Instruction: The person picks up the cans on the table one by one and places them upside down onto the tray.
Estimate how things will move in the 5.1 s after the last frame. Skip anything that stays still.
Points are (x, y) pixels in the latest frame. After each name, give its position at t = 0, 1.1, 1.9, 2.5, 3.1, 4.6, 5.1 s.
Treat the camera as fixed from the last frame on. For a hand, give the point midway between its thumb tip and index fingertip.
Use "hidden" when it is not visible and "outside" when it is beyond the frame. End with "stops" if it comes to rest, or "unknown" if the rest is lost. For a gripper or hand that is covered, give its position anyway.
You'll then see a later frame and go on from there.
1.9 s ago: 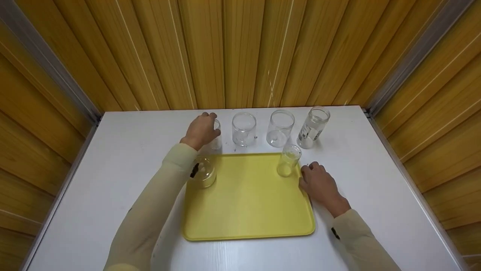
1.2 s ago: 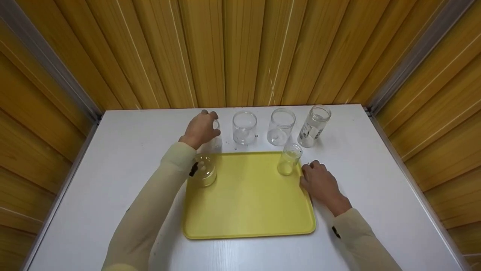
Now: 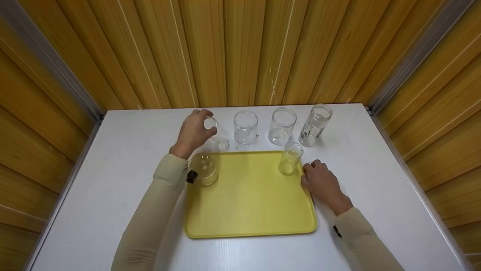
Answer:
slim clear glass jar: (216, 133) (219, 132) (226, 134) (231, 135) stops
left hand: (217, 124) (216, 127) (215, 130) (217, 132) (216, 134) stops
right hand: (308, 175) (308, 174) (308, 175) (308, 175) (308, 175) (321, 146) (315, 138)

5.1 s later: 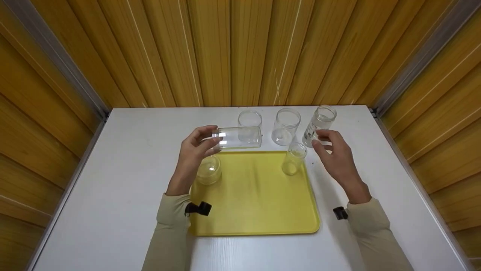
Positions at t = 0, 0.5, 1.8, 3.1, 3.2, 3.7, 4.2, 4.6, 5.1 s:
slim clear glass jar: (238, 137) (238, 138) (240, 138) (241, 139) (241, 139) (242, 139) (244, 140) (247, 141) (254, 140)
left hand: (221, 135) (222, 136) (223, 136) (225, 136) (225, 136) (226, 136) (226, 136) (220, 135) (211, 135)
right hand: (319, 139) (302, 138) (273, 138) (265, 138) (265, 138) (266, 138) (268, 139) (271, 139) (278, 139)

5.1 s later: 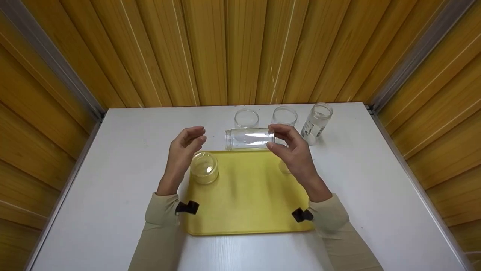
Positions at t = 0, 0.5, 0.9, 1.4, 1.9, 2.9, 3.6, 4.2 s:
slim clear glass jar: (250, 139) (256, 141) (260, 144) (262, 151) (268, 156) (274, 167) (284, 179) (291, 184)
left hand: (207, 135) (199, 136) (193, 142) (193, 148) (193, 150) (197, 158) stops
right hand: (274, 137) (280, 139) (283, 141) (279, 149) (281, 154) (282, 165) (289, 171) (294, 178)

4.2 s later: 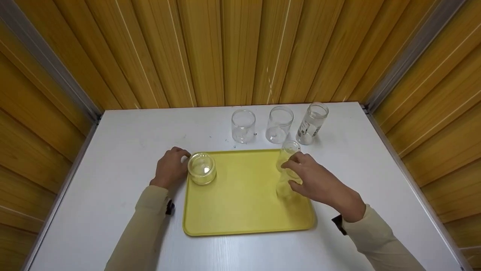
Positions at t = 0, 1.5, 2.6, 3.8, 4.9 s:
right hand: (291, 177) (294, 184) (294, 172) (325, 123) (322, 114)

